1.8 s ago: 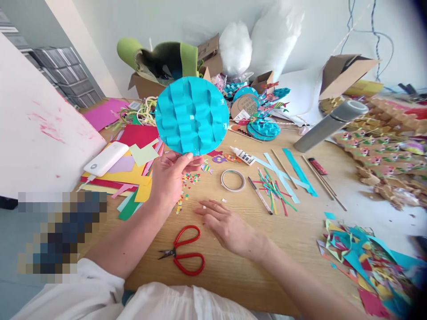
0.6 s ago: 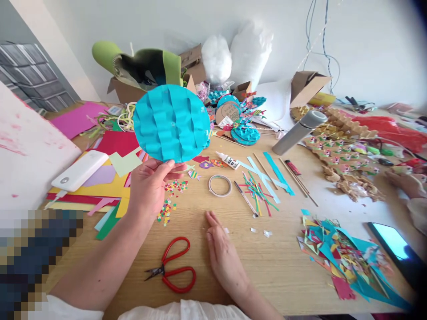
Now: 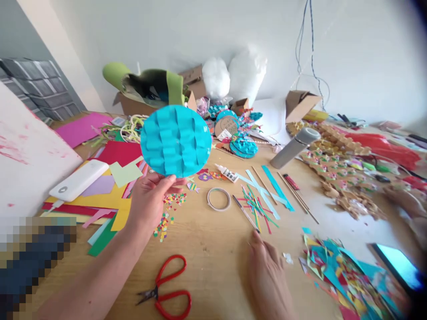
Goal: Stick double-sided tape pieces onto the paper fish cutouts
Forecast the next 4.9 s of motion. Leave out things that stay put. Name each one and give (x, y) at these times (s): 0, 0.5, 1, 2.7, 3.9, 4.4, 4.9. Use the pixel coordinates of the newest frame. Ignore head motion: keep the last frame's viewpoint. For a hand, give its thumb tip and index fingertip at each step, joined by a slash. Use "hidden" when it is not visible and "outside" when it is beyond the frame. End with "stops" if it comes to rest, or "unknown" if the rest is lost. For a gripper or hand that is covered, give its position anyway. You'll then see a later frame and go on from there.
teal woven paper disc: (176, 141) (191, 152) (201, 169) (232, 153) (229, 155) stops
red-handled scissors: (165, 290) (165, 290) (165, 290) (165, 290) (178, 301) (143, 285) (113, 276)
left hand: (176, 172)/(176, 174) (185, 177)/(188, 179) (182, 180)/(185, 185) (227, 154)/(225, 155) (185, 291)/(186, 263) (136, 268)/(153, 262) (180, 243)/(186, 241)

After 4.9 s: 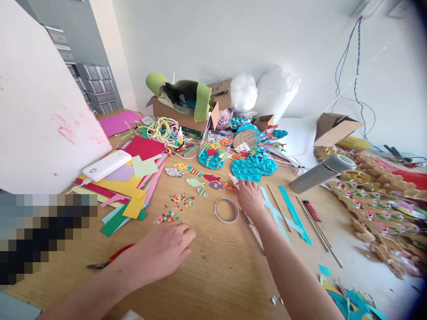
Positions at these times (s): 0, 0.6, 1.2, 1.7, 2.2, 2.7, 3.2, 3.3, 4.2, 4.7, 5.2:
double-sided tape roll: (226, 211) (226, 211) (233, 210) (209, 217) (194, 211) (190, 145) stops
orange paper fish: (227, 185) (227, 185) (227, 185) (227, 185) (227, 185) (227, 185) (227, 184) (227, 185) (225, 190) (194, 236) (203, 215)
white glue tube: (236, 181) (250, 188) (255, 193) stops
bunch of thin colored paper strips: (265, 223) (265, 223) (266, 216) (257, 216) stops
left hand: (181, 245)/(187, 246) (200, 236)/(208, 233) (200, 234)/(208, 232) (204, 226)/(203, 225) (190, 211)/(192, 207) (167, 186)/(170, 187) (175, 193)/(175, 192) (177, 194)/(177, 193) (183, 199)/(182, 197) (186, 206)/(188, 202) (187, 214)/(195, 211)
right hand: (240, 188)/(238, 182) (255, 193)/(251, 187) (226, 218)/(228, 198) (207, 228)/(202, 199) (187, 229)/(183, 192) (173, 147)/(181, 143) (229, 184)/(232, 182) (230, 185)/(236, 184) (230, 201)/(228, 205) (210, 244)/(207, 249) (218, 224)/(214, 226)

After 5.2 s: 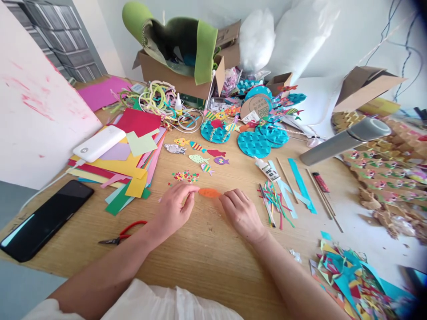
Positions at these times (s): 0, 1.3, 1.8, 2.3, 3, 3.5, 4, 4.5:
lilac striped paper fish: (206, 168) (206, 168) (206, 168) (206, 168) (207, 168) (211, 167) (211, 179) (212, 179)
left hand: (193, 193)/(201, 190) (207, 212)/(206, 220) (206, 212)/(207, 218) (205, 208)/(209, 200) (202, 207)/(206, 199) (202, 207)/(206, 200) (203, 207)/(205, 203) (202, 207)/(204, 204)
right hand: (225, 201)/(220, 202) (230, 201)/(229, 209) (212, 214)/(210, 219) (246, 177)/(240, 176) (213, 172)/(214, 174) (216, 173)/(215, 173) (220, 188)/(214, 188) (229, 163)/(225, 162)

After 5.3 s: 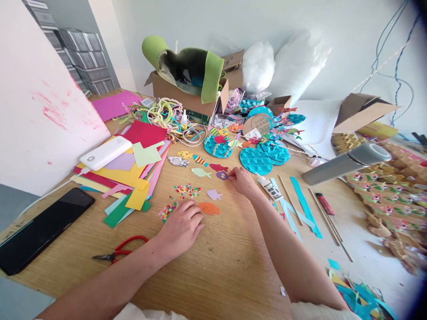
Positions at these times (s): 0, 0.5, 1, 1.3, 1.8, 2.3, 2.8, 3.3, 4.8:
purple paper fish: (223, 175) (223, 175) (223, 175) (222, 175) (229, 181) (229, 194) (228, 197) (232, 207) (232, 207)
light green paper fish: (201, 172) (201, 172) (201, 172) (201, 172) (201, 172) (201, 172) (201, 172) (201, 172) (211, 185)
left hand: (203, 224)/(205, 220) (202, 224)/(205, 220) (203, 224)/(205, 220) (203, 224)/(205, 220) (202, 225)/(205, 221) (202, 224)/(206, 221) (202, 224)/(205, 221) (203, 224)/(206, 220) (199, 210)/(197, 190)
right hand: (231, 177)/(229, 177) (232, 175)/(230, 174) (226, 177)/(228, 177) (227, 175)/(227, 175) (237, 183)/(232, 184) (239, 196)/(229, 196) (238, 203)/(229, 201) (231, 193)/(228, 195) (217, 191)/(217, 190)

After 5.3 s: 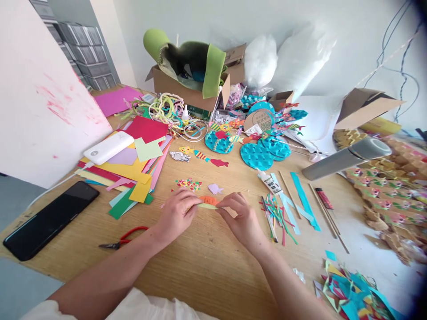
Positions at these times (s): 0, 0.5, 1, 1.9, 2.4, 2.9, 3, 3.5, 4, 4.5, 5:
light green paper fish: (207, 206) (197, 220) (201, 224) stops
red paper fish: (219, 163) (219, 163) (219, 163) (220, 164) (205, 174) stops
blue striped paper fish: (201, 156) (201, 156) (201, 156) (201, 156) (201, 156) (201, 156) (199, 154) (203, 154) (226, 170) (225, 182) hidden
left hand: (198, 203)/(204, 204) (175, 184)/(181, 175) (179, 189)/(187, 181) (187, 196)/(199, 193) (188, 197)/(200, 194) (189, 198)/(201, 195) (188, 197)/(201, 195) (188, 197)/(201, 194) (189, 199)/(202, 196) (190, 199)/(203, 197) (189, 201)/(204, 199)
right hand: (218, 208)/(216, 210) (208, 228)/(207, 229) (210, 209)/(206, 210) (229, 165)/(228, 165) (214, 180)/(211, 180) (208, 165)/(205, 165) (204, 158)/(204, 158) (205, 158)/(207, 156) (233, 172)/(229, 172) (237, 186)/(229, 187) (193, 153)/(190, 154)

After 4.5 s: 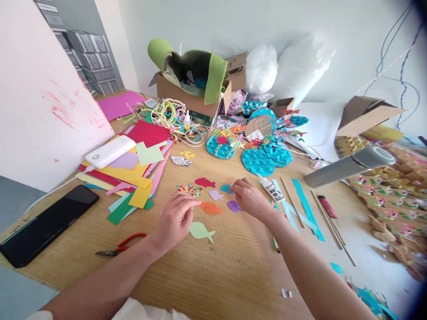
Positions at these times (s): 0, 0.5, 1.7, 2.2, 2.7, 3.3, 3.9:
yellow paper fish: (187, 155) (186, 155) (191, 151) (231, 234) (230, 239) stops
left hand: (191, 206)/(203, 204) (190, 208)/(204, 206) (191, 209)/(204, 207) (193, 213)/(207, 213) (194, 217)/(209, 219) (201, 227)/(211, 232) (210, 241)/(216, 246)
right hand: (238, 192)/(230, 193) (195, 158)/(192, 158) (198, 153)/(197, 153) (244, 245)/(236, 245) (242, 256)/(229, 245) (282, 212)/(275, 211) (269, 187)/(272, 183)

